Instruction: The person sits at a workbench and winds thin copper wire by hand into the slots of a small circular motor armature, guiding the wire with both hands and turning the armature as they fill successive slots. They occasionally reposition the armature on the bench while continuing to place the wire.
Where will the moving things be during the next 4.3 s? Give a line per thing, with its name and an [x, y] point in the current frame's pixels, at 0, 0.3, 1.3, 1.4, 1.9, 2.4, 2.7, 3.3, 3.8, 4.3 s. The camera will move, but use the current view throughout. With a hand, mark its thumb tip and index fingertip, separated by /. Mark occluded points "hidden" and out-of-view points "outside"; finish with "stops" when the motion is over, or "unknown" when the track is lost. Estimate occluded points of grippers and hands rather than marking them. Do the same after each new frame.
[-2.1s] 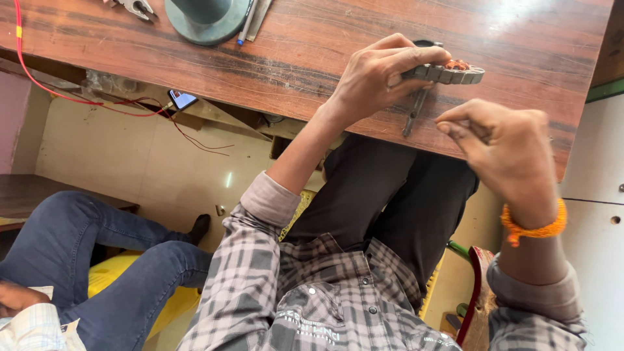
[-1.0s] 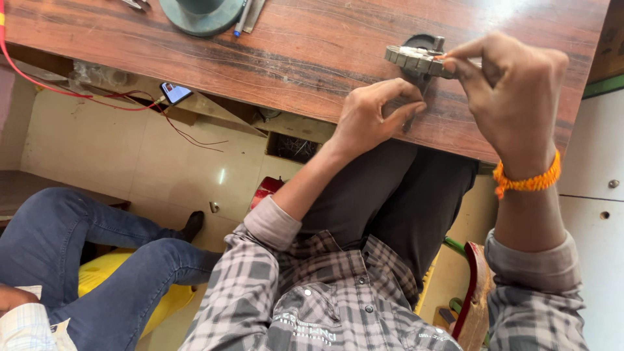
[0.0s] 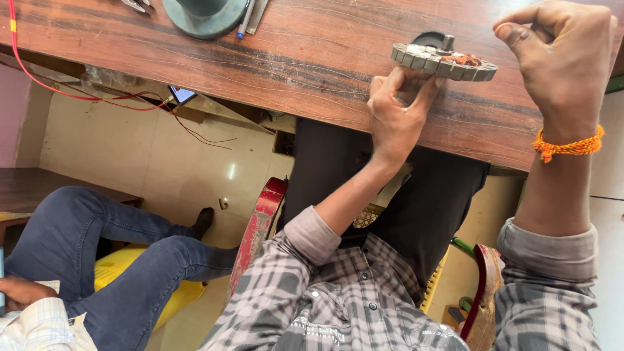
thin copper wire: [483, 41] [492, 33] [476, 93] [463, 106] [426, 141] [447, 56] [449, 48] [509, 40] [472, 96] [453, 104]
left hand: [439, 81]/[430, 77] [445, 81]/[416, 66] [439, 83]/[460, 51] [440, 83]/[460, 53] [423, 118]/[438, 110] [434, 107]/[430, 99] [430, 95]/[428, 96] [447, 84]/[446, 65] [445, 91]/[458, 56] [449, 87]/[462, 53]
right hand: [504, 26]/[507, 26] [512, 16]/[515, 14] [503, 112]/[498, 106] [482, 127]/[473, 121] [432, 159]/[427, 155] [460, 55]/[464, 52] [461, 33]/[459, 29] [532, 26]/[537, 27] [490, 118]/[490, 112] [458, 122]/[450, 115]

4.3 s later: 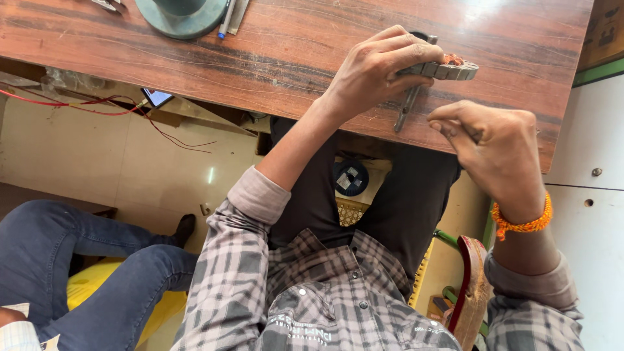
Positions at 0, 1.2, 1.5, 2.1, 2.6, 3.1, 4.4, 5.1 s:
round slotted motor armature: [435, 69] [423, 60] [423, 60] [433, 68] [433, 66] [426, 60] [426, 60] [434, 66]
thin copper wire: [436, 102] [429, 47] [435, 42] [495, 50] [438, 101] [423, 119] [466, 32] [449, 96]
left hand: [430, 86]/[442, 52] [411, 98]/[412, 93] [418, 83]/[419, 80] [428, 80]/[445, 46] [424, 82]/[439, 49] [403, 115]/[420, 101] [420, 80]/[414, 72] [424, 82]/[440, 48]
right hand: [441, 120]/[434, 113] [439, 46]/[440, 39] [449, 28]/[445, 21] [527, 36]/[528, 35] [440, 121]/[438, 115] [432, 132]/[426, 126] [486, 17]/[490, 15] [450, 113]/[453, 106]

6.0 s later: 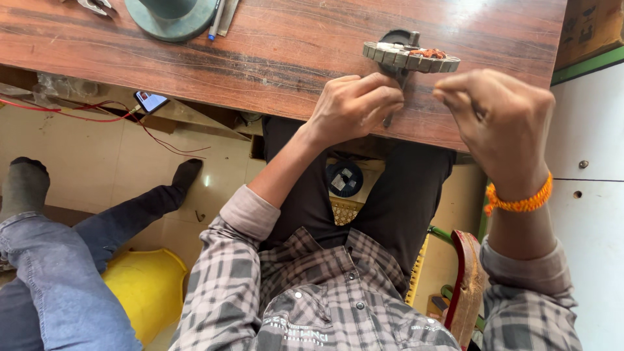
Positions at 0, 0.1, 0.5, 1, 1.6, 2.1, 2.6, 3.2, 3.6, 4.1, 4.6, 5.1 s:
thin copper wire: [427, 91] [423, 73] [414, 43] [441, 29] [462, 79] [404, 117] [429, 94] [418, 36] [458, 33] [468, 80] [410, 105] [431, 100]
left hand: [399, 107]/[398, 97] [398, 105]/[397, 96] [399, 93]/[399, 91] [409, 79]/[402, 76] [406, 81]/[418, 49] [402, 93]/[421, 79] [396, 106]/[397, 97] [401, 83]/[403, 82] [410, 84]/[408, 67] [406, 81]/[420, 49] [404, 91]/[427, 72] [395, 105]/[395, 96]
right hand: [436, 84]/[444, 83] [425, 67]/[438, 65] [421, 32]/[425, 28] [464, 11]/[468, 5] [492, 86]/[493, 83] [402, 133]/[400, 130] [443, 92]/[449, 87] [428, 21]/[429, 16] [480, 13]/[482, 11] [500, 88]/[500, 84] [407, 128]/[407, 127] [445, 100]/[454, 96]

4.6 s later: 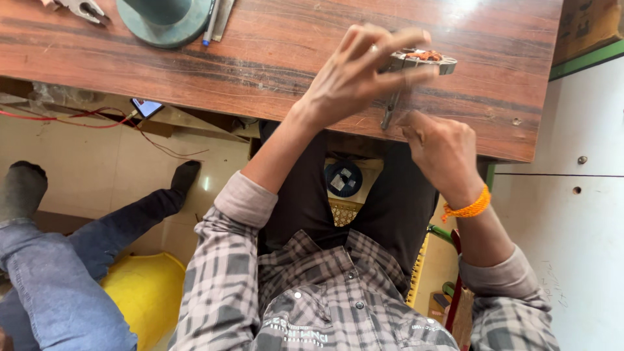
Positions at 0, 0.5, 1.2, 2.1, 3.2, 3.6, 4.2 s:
thin copper wire: [406, 105] [426, 100] [426, 30] [422, 94] [410, 41] [433, 29] [454, 80]
left hand: [399, 91]/[422, 72] [391, 105]/[391, 96] [396, 78]/[392, 78] [405, 82]/[415, 51] [396, 95]/[395, 89] [397, 79]/[394, 78] [402, 80]/[415, 50]
right hand: [403, 128]/[404, 127] [440, 101]/[448, 96] [438, 12]/[441, 10] [429, 113]/[428, 108] [418, 30]/[420, 27] [444, 15]/[445, 14] [482, 86]/[485, 86]

